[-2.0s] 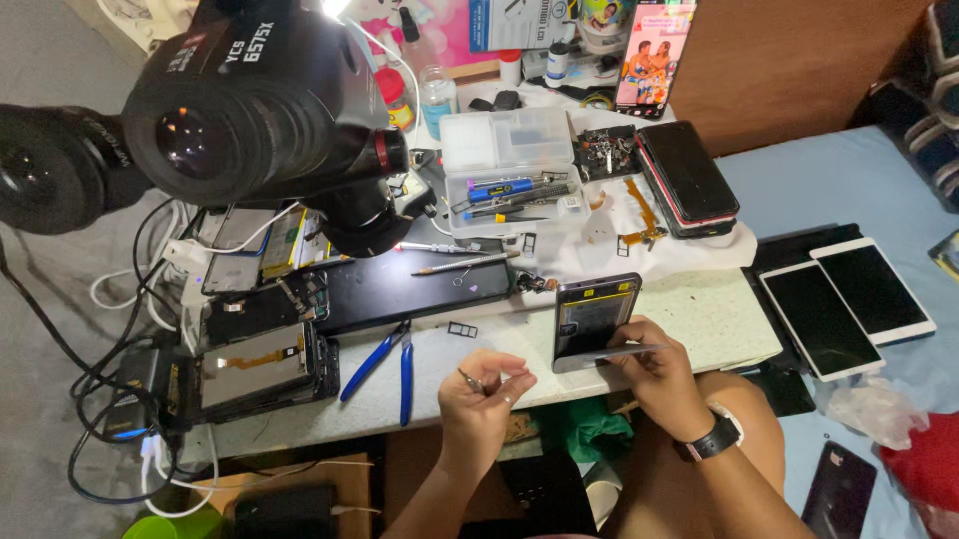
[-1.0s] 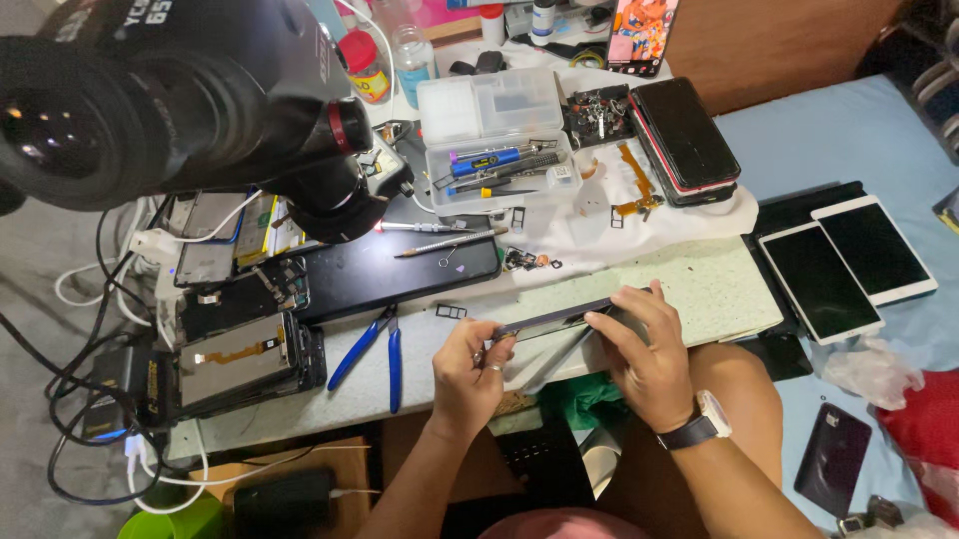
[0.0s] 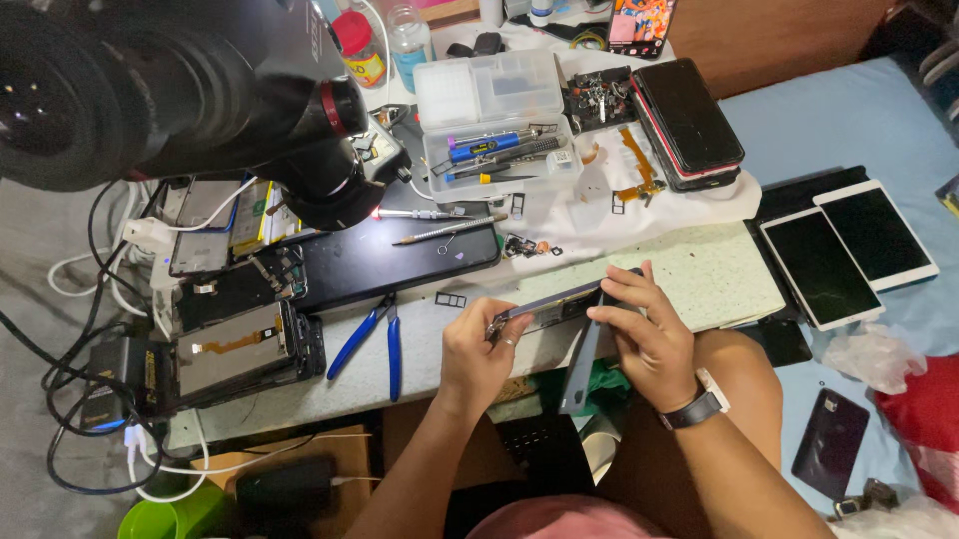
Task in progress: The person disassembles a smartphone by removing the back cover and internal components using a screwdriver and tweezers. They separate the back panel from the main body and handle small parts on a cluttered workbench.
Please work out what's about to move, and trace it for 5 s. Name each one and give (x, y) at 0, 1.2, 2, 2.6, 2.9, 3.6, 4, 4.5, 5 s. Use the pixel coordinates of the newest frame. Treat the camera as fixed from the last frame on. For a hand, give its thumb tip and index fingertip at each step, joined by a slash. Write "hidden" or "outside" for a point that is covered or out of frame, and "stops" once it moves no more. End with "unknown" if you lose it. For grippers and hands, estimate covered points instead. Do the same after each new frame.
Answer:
smartphone body with exposed battery: (563, 301) (576, 304) (580, 319) (599, 314) (626, 320) (630, 324) (609, 330) (596, 324) (590, 328)
dark gray phone back cover: (581, 359) (649, 333) (590, 325) (596, 312) (613, 312) (615, 307) (577, 348) stops
left hand: (527, 317)/(513, 315) (563, 301)/(543, 311) (555, 347)/(543, 348) (549, 332)/(542, 337) (565, 362)/(569, 331) (597, 345)/(586, 338) (623, 338)/(607, 259) (581, 321)/(589, 254) (574, 310)/(586, 255)
right hand: (615, 321)/(595, 310) (634, 280)/(625, 277) (636, 311)/(654, 287) (668, 309)/(581, 265) (696, 290)/(597, 277) (625, 310)/(617, 282) (579, 363)/(607, 286) (568, 363)/(599, 281) (562, 363)/(596, 278)

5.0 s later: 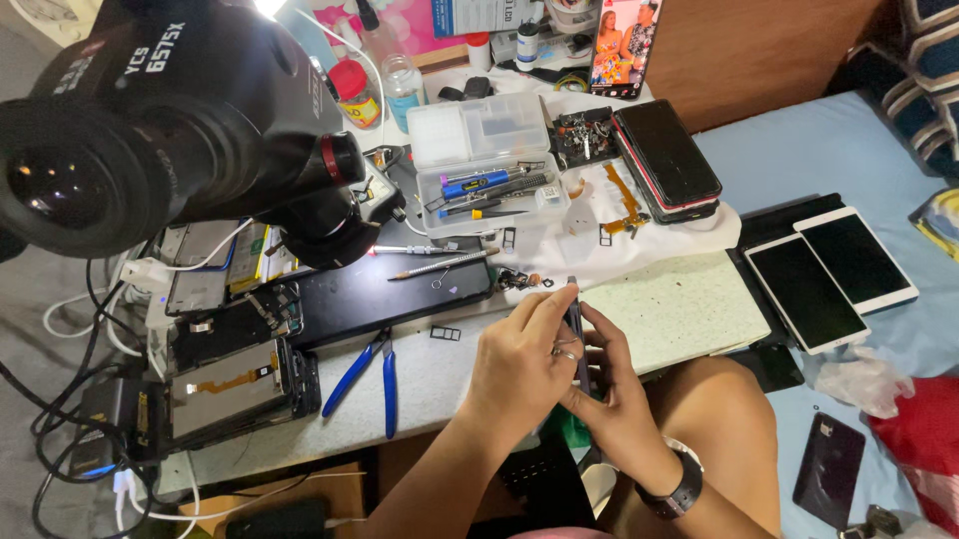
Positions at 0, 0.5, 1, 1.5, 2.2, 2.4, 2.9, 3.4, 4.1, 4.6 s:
smartphone body with exposed battery: (580, 356) (582, 352) (592, 357) (588, 370) (588, 383) (589, 387) (590, 387) (598, 382) (589, 387) (581, 393)
dark gray phone back cover: (565, 377) (567, 376) (577, 387) (571, 400) (575, 399) (574, 401) (576, 402) (580, 406) (575, 407) (557, 389)
left hand: (563, 340)/(573, 287) (571, 336)/(578, 287) (577, 341)/(582, 300) (577, 346)/(586, 312) (572, 334)/(575, 304) (570, 335)/(574, 302) (566, 334)/(569, 303) (574, 351)/(590, 309) (574, 341)/(572, 322) (563, 361)/(558, 354)
right hand: (554, 391)/(584, 307) (556, 384)/(590, 307) (554, 386)/(583, 295) (552, 389)/(581, 301) (565, 362)/(581, 301) (569, 359)/(580, 302) (569, 351)/(584, 303) (568, 360)/(589, 307) (562, 372)/(575, 312) (546, 364)/(565, 309)

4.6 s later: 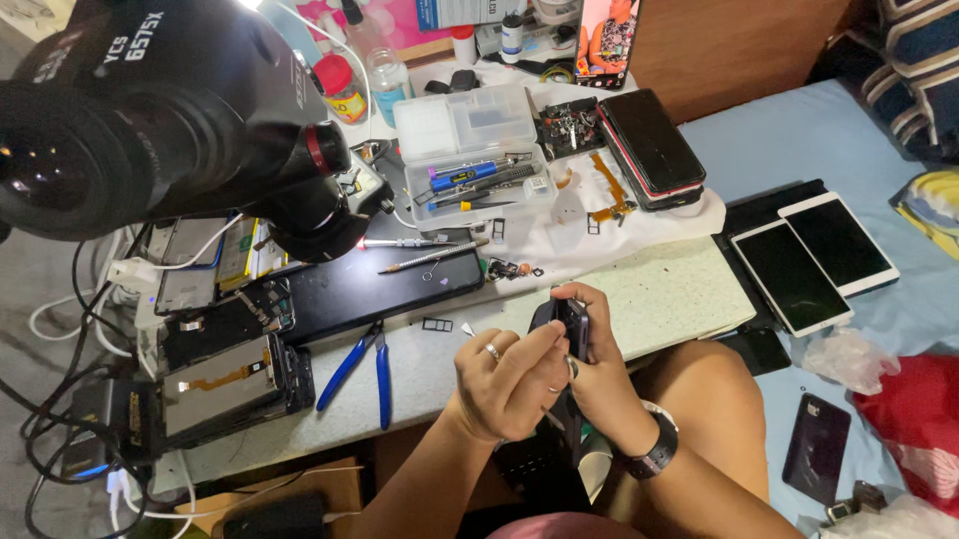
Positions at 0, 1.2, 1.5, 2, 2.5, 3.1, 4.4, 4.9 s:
smartphone body with exposed battery: (575, 377) (595, 369) (601, 363) (613, 364) (617, 369) (626, 362) (645, 346) (644, 344)
dark gray phone back cover: (551, 374) (554, 362) (557, 357) (571, 362) (575, 366) (588, 355) (608, 334) (605, 338)
left hand: (556, 345)/(550, 338) (477, 372)/(499, 346) (496, 400)/(515, 385) (516, 372)/(496, 398) (543, 393)/(537, 384) (546, 420)/(531, 419) (528, 390)/(540, 384) (522, 376)/(524, 367)
right hand: (540, 351)/(558, 295) (566, 326)/(587, 281) (565, 321)/(584, 270) (586, 329)/(603, 276) (587, 332)/(602, 279) (602, 326)/(615, 275) (623, 301)/(637, 253) (622, 302)/(634, 254)

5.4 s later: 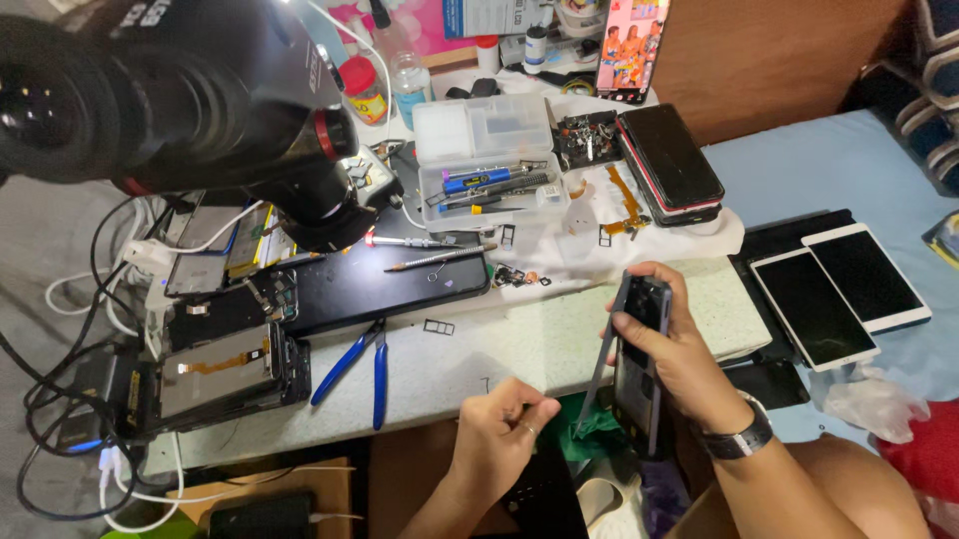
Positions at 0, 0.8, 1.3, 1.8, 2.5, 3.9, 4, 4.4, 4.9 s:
smartphone body with exposed battery: (641, 365) (607, 383) (609, 380) (608, 378) (614, 372) (602, 361) (603, 361) (606, 359) (605, 347)
dark gray phone back cover: (602, 355) (564, 382) (560, 383) (556, 378) (551, 373) (533, 366) (533, 366) (541, 363) (514, 396)
left hand: (547, 403)/(537, 399) (580, 318)/(582, 306) (574, 306)/(578, 311) (561, 300)/(570, 307) (549, 296)/(560, 305) (519, 286)/(527, 292) (518, 284)/(526, 292) (515, 283)/(531, 283) (491, 323)/(499, 308)
right hand: (617, 317)/(632, 270) (569, 352)/(584, 296) (580, 353)/(591, 293) (588, 350)/(592, 290) (604, 345)/(598, 281) (579, 338)/(581, 290) (579, 337)/(580, 292) (584, 335)/(584, 290) (614, 298)/(614, 271)

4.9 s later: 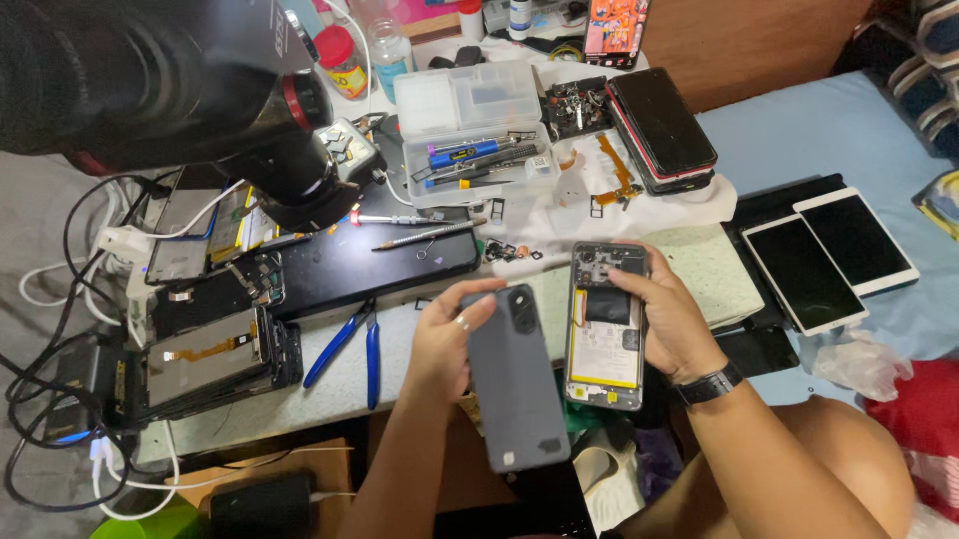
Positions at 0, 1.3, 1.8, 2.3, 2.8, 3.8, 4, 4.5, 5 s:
smartphone body with exposed battery: (607, 325) (545, 304) stops
dark gray phone back cover: (514, 377) (510, 423) (575, 382) (613, 380) (615, 394) (619, 366) (626, 352) (616, 355) (617, 360)
left hand: (489, 304)/(498, 288) (466, 376)/(466, 365) (529, 333)/(524, 325) (558, 316)/(557, 299) (557, 323)/(553, 313) (627, 471)/(597, 475) (562, 454)/(561, 445) (550, 341)/(541, 342) (548, 329)/(551, 328)
right hand: (615, 275)/(614, 247) (580, 313)/(615, 268) (593, 315)/(604, 273) (585, 337)/(577, 311) (578, 353)/(580, 344) (626, 293)/(604, 308) (631, 280)/(614, 297) (620, 287)/(601, 298) (610, 310)/(606, 313)

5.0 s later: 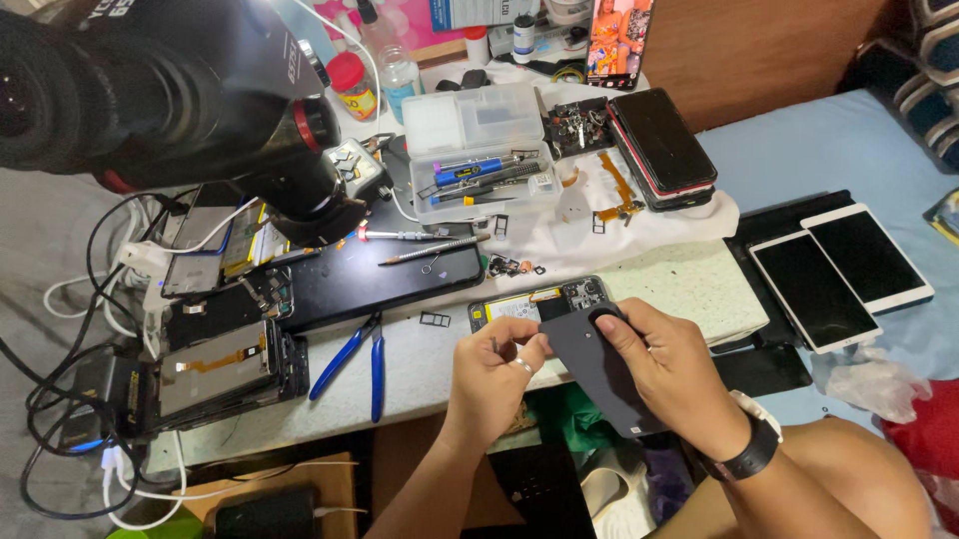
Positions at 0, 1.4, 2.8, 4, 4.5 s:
dark gray phone back cover: (611, 371) (629, 373) (574, 419) (576, 408) (576, 386)
left hand: (544, 342)/(548, 341) (487, 336)/(496, 348) (562, 406)/(565, 384) (564, 384)/(563, 371) (534, 352)/(545, 357)
right hand: (603, 322)/(600, 326) (649, 307)/(642, 309) (576, 367)/(575, 370) (575, 352)/(579, 342) (616, 310)/(613, 332)

